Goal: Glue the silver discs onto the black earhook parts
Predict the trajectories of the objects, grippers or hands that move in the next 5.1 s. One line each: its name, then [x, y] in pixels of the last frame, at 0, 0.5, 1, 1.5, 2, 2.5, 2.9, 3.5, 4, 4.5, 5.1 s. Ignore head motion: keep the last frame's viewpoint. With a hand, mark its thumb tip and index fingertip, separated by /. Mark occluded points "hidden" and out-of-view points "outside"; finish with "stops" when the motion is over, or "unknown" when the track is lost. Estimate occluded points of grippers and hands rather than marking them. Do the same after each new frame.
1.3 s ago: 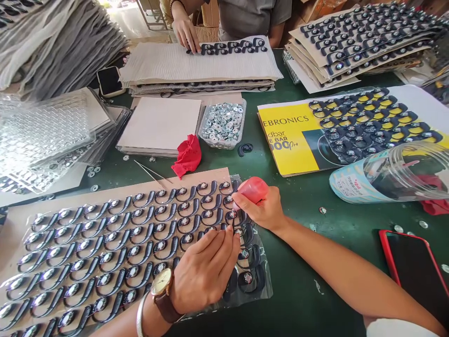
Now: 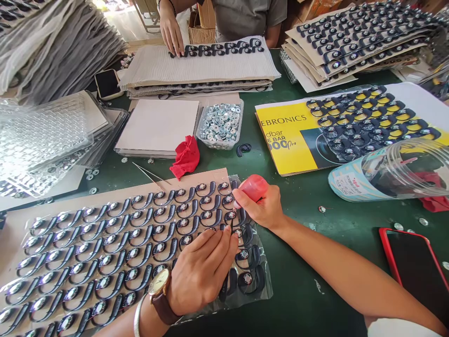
red glue bottle: [253, 189] [254, 188] [255, 189] [255, 190] [258, 193] [309, 199] stops
black tweezers: [231, 227] [223, 262] [220, 261] [211, 254] [200, 223] [219, 229] [226, 221] [227, 225] [223, 225] [219, 225] [213, 234]
red cloth: [185, 157] [185, 157] [185, 157] [185, 157] [185, 157] [185, 157] [185, 157] [196, 157] [255, 215] [248, 219] [241, 229]
left hand: [229, 254]/[240, 241] [226, 252]/[238, 240] [222, 251]/[237, 239] [218, 244]/[235, 234] [215, 222]/[221, 217] [208, 231]/[221, 223] [223, 222]/[225, 213] [220, 224]/[224, 213] [223, 225]/[225, 218] [225, 228]/[224, 221] [223, 233]/[225, 223]
right hand: [233, 194]/[238, 202] [236, 191]/[242, 201] [236, 192]/[242, 204] [237, 192]/[243, 205] [238, 197]/[243, 202] [288, 227]/[265, 216] [247, 205]/[244, 207] [201, 156]/[198, 160] [250, 210]/[248, 209] [245, 215]/[244, 217] [247, 225]/[234, 219]

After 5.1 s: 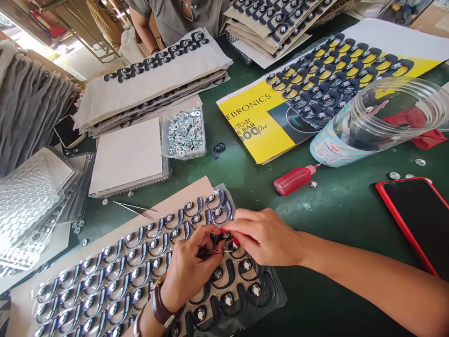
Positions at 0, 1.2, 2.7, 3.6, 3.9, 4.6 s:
red glue bottle: [294, 179] [294, 179] [250, 148] [223, 181] [214, 182] [217, 181]
black tweezers: [208, 251] [210, 253] [187, 295] [216, 273] [214, 230] [216, 227]
red cloth: [232, 238] [231, 223] [225, 171] stops
left hand: [218, 246]/[218, 235] [217, 244]/[220, 230] [187, 269]/[201, 241] [219, 252]/[222, 236] [221, 259]/[225, 239] [221, 266]/[227, 239]
right hand: [237, 231]/[223, 230] [240, 230]/[232, 230] [233, 138]/[234, 145] [205, 188]/[211, 194] [199, 186]/[203, 192] [200, 189]/[205, 188]

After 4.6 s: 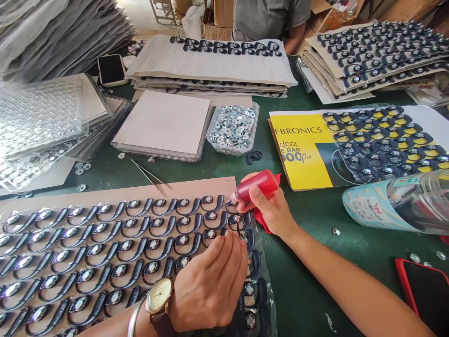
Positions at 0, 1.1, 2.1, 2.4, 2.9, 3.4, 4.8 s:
red glue bottle: [255, 186] [260, 198] [267, 197] [267, 196] [269, 198] [267, 199] [310, 232]
black tweezers: [239, 231] [240, 234] [239, 234] [239, 234] [218, 272] [206, 257] [270, 214]
left hand: [236, 276]/[247, 249] [239, 278]/[249, 250] [233, 273]/[247, 249] [232, 273]/[246, 250] [224, 254]/[241, 240] [223, 242]/[238, 235] [246, 252]/[239, 221]
right hand: [249, 189]/[244, 188] [241, 203]/[247, 207] [246, 198]/[253, 207] [246, 198]/[257, 209] [248, 199]/[260, 211] [245, 202]/[256, 211] [252, 213]/[249, 210]

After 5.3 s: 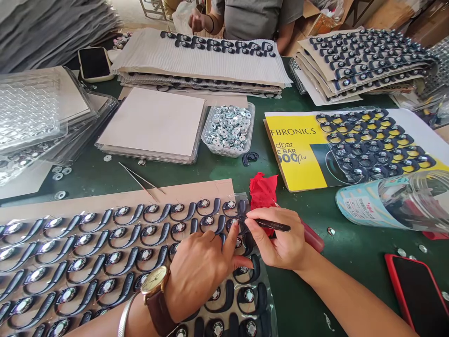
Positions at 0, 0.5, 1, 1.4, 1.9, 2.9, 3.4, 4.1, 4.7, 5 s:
red glue bottle: [311, 236] [311, 236] [309, 232] [308, 229] [307, 227] [263, 179] [255, 188] [256, 184] [263, 183] [262, 182]
black tweezers: [269, 224] [269, 227] [301, 212] [309, 243] [169, 246] [214, 260] [230, 216] [230, 216] [229, 217] [221, 259]
left hand: [245, 262]/[234, 226] [244, 259]/[233, 228] [239, 256]/[235, 227] [249, 250]/[253, 216] [186, 241]/[203, 215] [230, 240]/[237, 227] [236, 246]/[240, 231] [236, 244]/[240, 230] [234, 241]/[240, 231] [231, 241]/[238, 227]
right hand: [251, 222]/[247, 220] [252, 224]/[247, 221] [279, 213]/[275, 212] [278, 235]/[275, 223] [309, 235]/[318, 228] [251, 177]/[250, 182] [237, 191]/[240, 193] [239, 186]/[242, 192] [244, 183]/[245, 191] [243, 182]/[246, 193]

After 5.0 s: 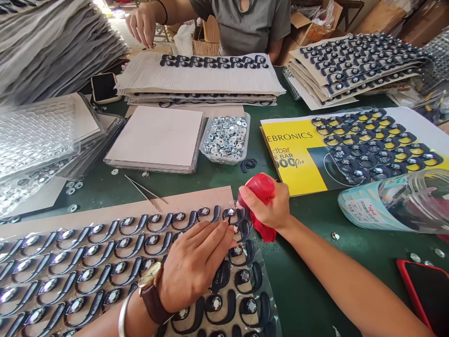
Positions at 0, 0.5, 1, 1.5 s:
black tweezers: [220, 267] [213, 256] [201, 230] [197, 213]
left hand: [230, 248]/[237, 234] [223, 241]/[236, 230] [219, 222]/[228, 218] [217, 212]/[223, 212]

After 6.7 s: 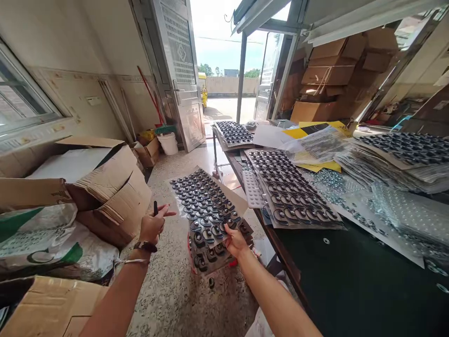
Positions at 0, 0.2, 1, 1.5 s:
clear sheet of black earhooks: [202, 200] [210, 211] stops
clear sheet of black earhooks: [286, 184] [286, 184] [282, 179] [283, 175]
right hand: [225, 221]/[221, 221] [228, 222]/[226, 222] [326, 217]/[319, 217] [318, 204]/[313, 205]

